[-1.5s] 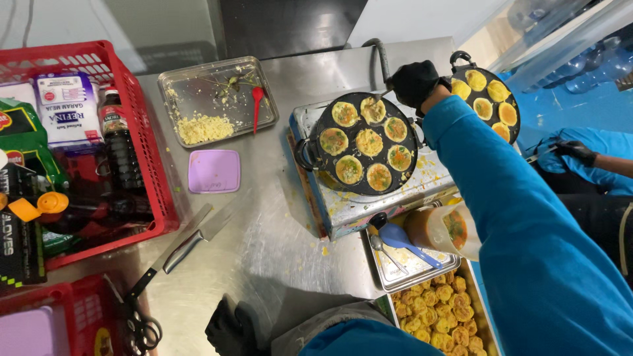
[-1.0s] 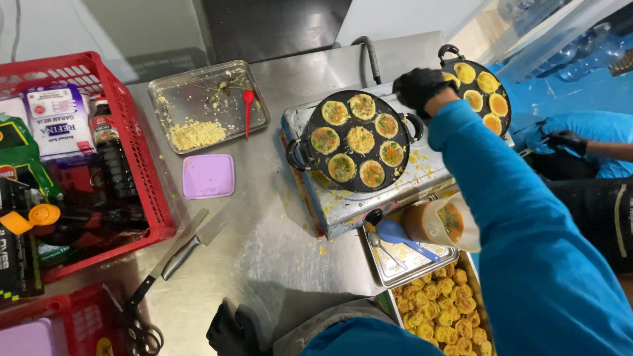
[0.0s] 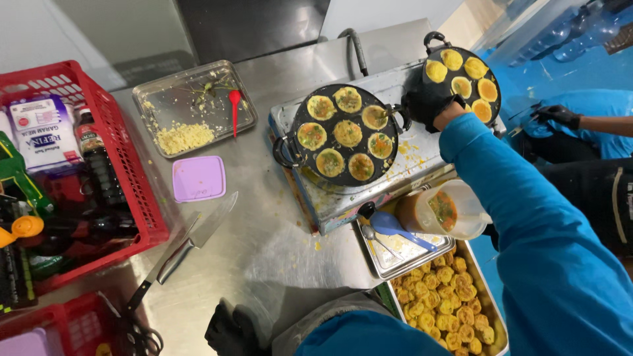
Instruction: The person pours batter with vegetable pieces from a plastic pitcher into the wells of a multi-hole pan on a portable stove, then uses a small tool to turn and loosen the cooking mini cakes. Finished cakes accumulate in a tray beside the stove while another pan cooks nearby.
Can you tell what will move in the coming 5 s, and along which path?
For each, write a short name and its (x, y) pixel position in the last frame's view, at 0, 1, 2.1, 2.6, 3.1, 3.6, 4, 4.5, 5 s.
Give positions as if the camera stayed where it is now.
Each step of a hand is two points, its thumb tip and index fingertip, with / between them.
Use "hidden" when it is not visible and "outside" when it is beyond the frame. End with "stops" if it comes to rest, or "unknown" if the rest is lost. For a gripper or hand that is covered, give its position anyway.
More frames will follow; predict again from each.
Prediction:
small two-pronged metal fork: (390, 110) (395, 121) (389, 161) (351, 156) (356, 171) (346, 179) (356, 145) hidden hidden
left hand: (238, 304)/(218, 296) (244, 317)/(224, 308) (246, 317)/(225, 308) (244, 320)/(223, 311) (241, 318)/(222, 309) (241, 319)/(222, 309) (241, 317)/(222, 307) stops
right hand: (405, 106)/(406, 105) (403, 128)/(411, 130) (403, 164)/(404, 159) (363, 153)/(362, 151) (372, 172)/(370, 167) (368, 180)/(364, 174) (372, 148)/(371, 141) (349, 129)/(348, 125) (346, 129)/(343, 120)

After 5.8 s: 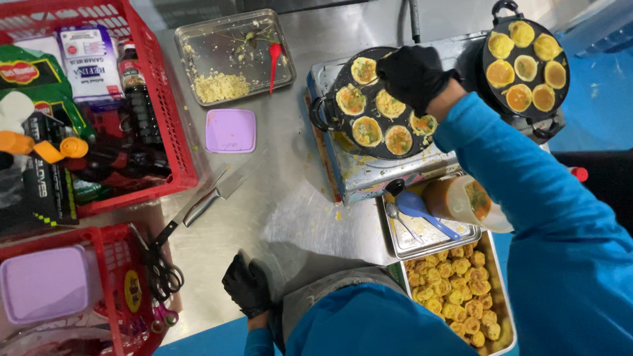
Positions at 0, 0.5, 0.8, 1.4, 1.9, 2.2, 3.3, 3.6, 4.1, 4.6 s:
small two-pronged metal fork: hidden (454, 148) (434, 160) (448, 153) (480, 137) (501, 56) (462, 55) (475, 45) (457, 95) (439, 143)
left hand: (253, 259)/(237, 248) (307, 134)/(303, 125) (323, 107)/(324, 108) (328, 111)/(332, 111) (322, 99)/(329, 101) (324, 101)/(330, 101) (325, 93)/(328, 94) (321, 94)/(323, 92) (271, 177)/(262, 165) (250, 271)/(237, 260)
right hand: (382, 76)/(382, 72) (441, 178)/(440, 170) (432, 176)/(433, 170) (435, 170)/(434, 163) (456, 156)/(458, 143) (501, 62)/(505, 63) (456, 56)/(478, 67) (472, 45)/(489, 54) (443, 107)/(444, 103) (440, 147)/(442, 147)

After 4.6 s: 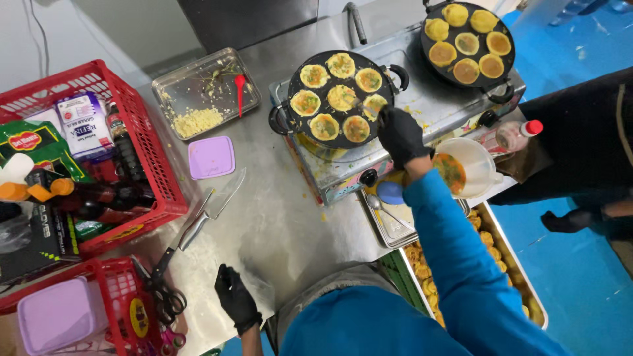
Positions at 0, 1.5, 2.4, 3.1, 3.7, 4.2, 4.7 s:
small two-pronged metal fork: (375, 111) (365, 148) (369, 260) outside (453, 351) (433, 290) (407, 262)
left hand: (233, 268)/(220, 261) (252, 268)/(239, 262) (303, 310)/(302, 293) outside outside (348, 329)/(347, 312) (265, 261)/(252, 251)
right hand: (376, 114)/(381, 114) (367, 165)/(366, 160) (388, 284)/(380, 281) outside outside (436, 301)/(437, 286) (409, 255)/(410, 246)

